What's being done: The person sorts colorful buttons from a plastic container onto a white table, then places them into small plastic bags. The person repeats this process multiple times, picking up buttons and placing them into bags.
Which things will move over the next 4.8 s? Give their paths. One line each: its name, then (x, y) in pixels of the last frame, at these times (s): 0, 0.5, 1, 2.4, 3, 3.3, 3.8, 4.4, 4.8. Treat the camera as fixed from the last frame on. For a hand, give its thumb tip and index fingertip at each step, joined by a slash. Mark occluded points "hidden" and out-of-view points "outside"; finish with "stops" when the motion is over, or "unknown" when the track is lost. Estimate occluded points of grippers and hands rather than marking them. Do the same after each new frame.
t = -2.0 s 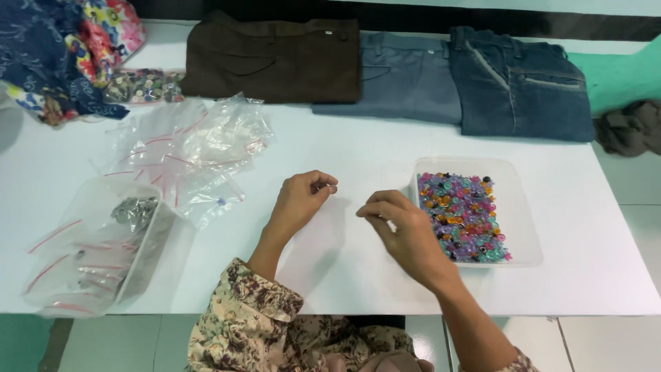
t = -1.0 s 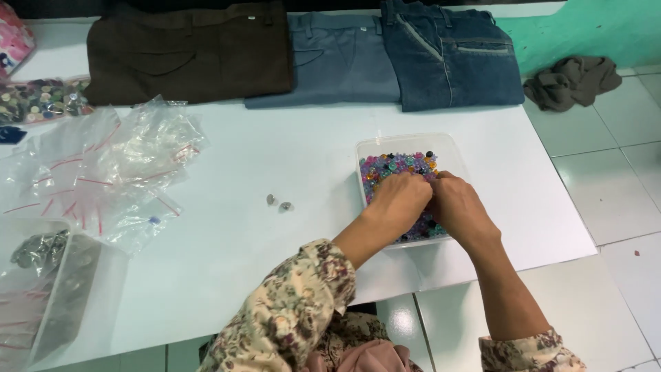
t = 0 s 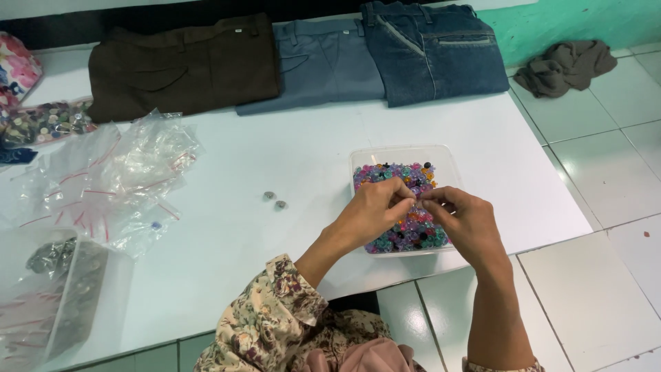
round silver button: (412, 200) (352, 221) (257, 228) (267, 220) stops
round silver button: (420, 202) (395, 214) (288, 227) (288, 213) stops
round silver button: hidden hidden hidden hidden hidden hidden (387, 173) (342, 163) (285, 213)
round silver button: hidden hidden hidden hidden hidden hidden hidden (399, 170) (313, 216)
left hand: (411, 201)/(413, 200) (350, 229)/(359, 206) (260, 236)/(262, 219) (373, 173)/(390, 162) (376, 166)/(386, 161) (374, 163)/(383, 159) (383, 176)/(381, 172) (334, 174)/(327, 174) (275, 216)/(270, 220)
right hand: (425, 206)/(424, 198) (396, 219)/(397, 210) (289, 228)/(289, 221) (416, 191)/(391, 175) (415, 196)/(412, 195) (408, 190)/(406, 190) (398, 180)/(394, 176) (398, 178)/(400, 169) (314, 227)/(318, 212)

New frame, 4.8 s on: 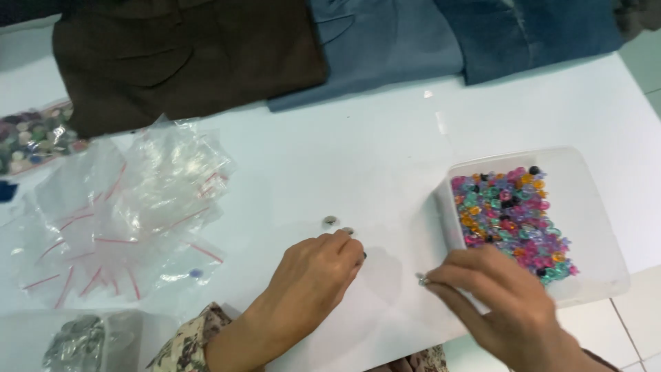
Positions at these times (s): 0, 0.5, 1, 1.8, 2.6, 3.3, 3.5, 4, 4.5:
round silver button: (364, 255) hidden hidden hidden hidden hidden hidden (348, 261) (348, 261)
round silver button: (422, 279) (361, 263) hidden hidden hidden hidden hidden (356, 258) (356, 258)
round silver button: hidden hidden hidden hidden hidden (500, 205) (498, 213) (378, 213) (362, 207)
round silver button: hidden hidden hidden hidden hidden hidden (502, 219) (386, 304) (355, 205)
left hand: (350, 258)/(346, 266) (320, 278)/(342, 268) (445, 258)/(464, 249) (460, 224)/(475, 223) (506, 211)/(500, 207) (502, 212)/(496, 209) (503, 222)/(497, 213) (376, 219)/(372, 215) (338, 190)/(339, 199)
right hand: (426, 294)/(432, 275) (374, 264)/(370, 257) (504, 271)/(497, 247) (488, 211)/(476, 205) (512, 211)/(512, 205) (482, 235)/(479, 230) (499, 230)/(494, 218) (399, 304)/(395, 296) (370, 207)/(365, 200)

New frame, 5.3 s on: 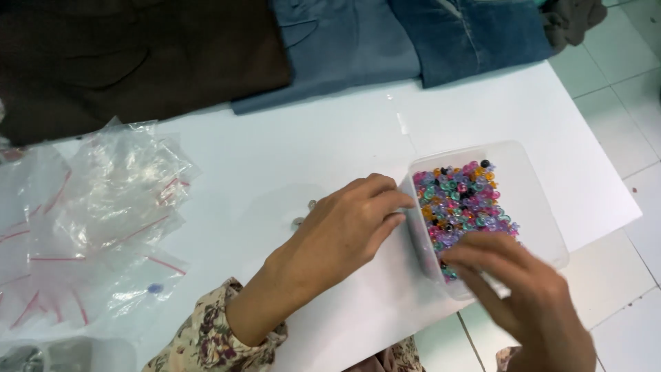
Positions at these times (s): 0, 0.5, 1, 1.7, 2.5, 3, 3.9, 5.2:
round silver button: hidden hidden hidden hidden (463, 199) (394, 182) (326, 191) hidden
left hand: (398, 218)/(411, 206) (455, 206)/(462, 200) (451, 214)/(463, 206) (482, 218)/(480, 211) (468, 208)/(468, 196) (397, 193)/(403, 175) (322, 198)/(329, 182) (317, 196)/(320, 181)
right hand: (454, 273)/(443, 253) (472, 222)/(467, 219) (468, 216)/(467, 218) (482, 214)/(487, 207) (496, 214)/(490, 205) (481, 215)/(485, 212) (340, 215)/(338, 212) (341, 206)/(335, 193)

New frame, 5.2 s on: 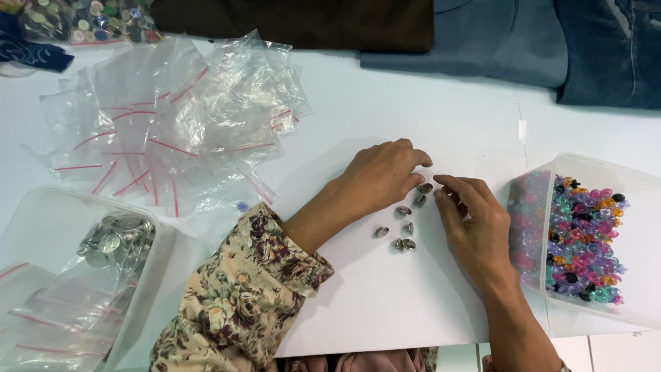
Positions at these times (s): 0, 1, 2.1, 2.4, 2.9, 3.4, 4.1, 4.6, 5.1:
small clear zip bag with red strip: hidden hidden (298, 111) (329, 111) (460, 106) (439, 132) (433, 158) (427, 156) (398, 121)
left hand: (417, 175)/(422, 161) (415, 178)/(418, 162) (293, 64)/(293, 35) (349, 76)/(343, 53) (437, 102)/(450, 106) (430, 137)/(421, 138) (433, 185)/(442, 122) (438, 178)/(440, 128) (404, 145)/(398, 96)
right hand: (440, 193)/(439, 178) (440, 191)/(437, 180) (301, 131)/(303, 129) (405, 127)/(404, 122) (480, 155)/(467, 155) (466, 164)/(473, 143) (449, 177)/(449, 177) (452, 174)/(456, 155) (407, 185)/(402, 175)

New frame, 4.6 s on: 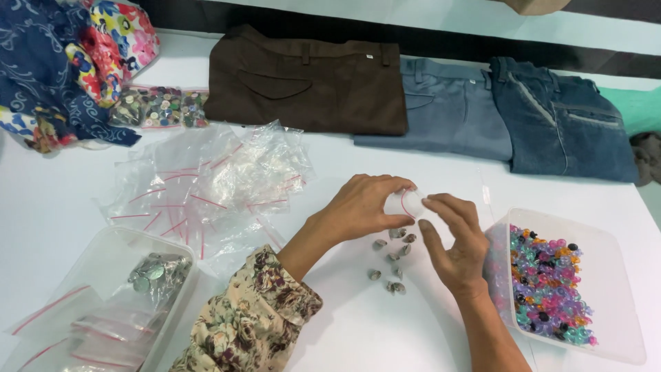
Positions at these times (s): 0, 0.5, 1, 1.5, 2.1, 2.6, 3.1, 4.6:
small clear zip bag with red strip: (405, 205) (381, 179) (384, 191) (392, 202) (402, 213) (378, 181) (401, 215) (399, 210)
left hand: (415, 222)/(414, 185) (386, 197)/(381, 162) (388, 207)/(383, 171) (395, 222)/(388, 183) (407, 231)/(400, 194) (384, 198)/(373, 162) (402, 231)/(397, 196) (398, 228)/(388, 208)
right hand: (424, 218)/(425, 203) (394, 234)/(390, 226) (388, 233)/(387, 225) (419, 211)/(418, 204) (425, 209)/(421, 195) (401, 242)/(402, 225) (434, 214)/(432, 205) (422, 218)/(421, 209)

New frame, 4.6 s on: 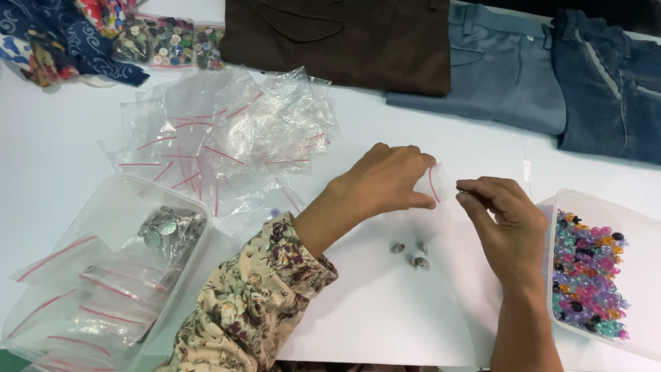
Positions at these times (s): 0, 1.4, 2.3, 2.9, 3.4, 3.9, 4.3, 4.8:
small clear zip bag with red strip: (434, 184) (424, 171) (437, 193) (420, 158) (444, 202) (443, 205) (455, 214) (475, 170)
round silver button: (421, 262) (421, 262) (421, 262) (445, 230) (465, 203) hidden hidden hidden
left hand: (432, 204)/(421, 180) (426, 193)/(422, 153) (434, 212)/(435, 178) (423, 178)/(421, 140) (443, 220)/(442, 193) (444, 224)/(448, 188) (447, 212)/(475, 196) (467, 182)/(464, 149)
right hand: (462, 195)/(463, 186) (440, 225)/(434, 217) (466, 208)/(468, 190) (381, 274)/(374, 278) (474, 212)/(477, 201) (486, 206)/(490, 192) (499, 196)/(479, 174) (470, 183)/(459, 182)

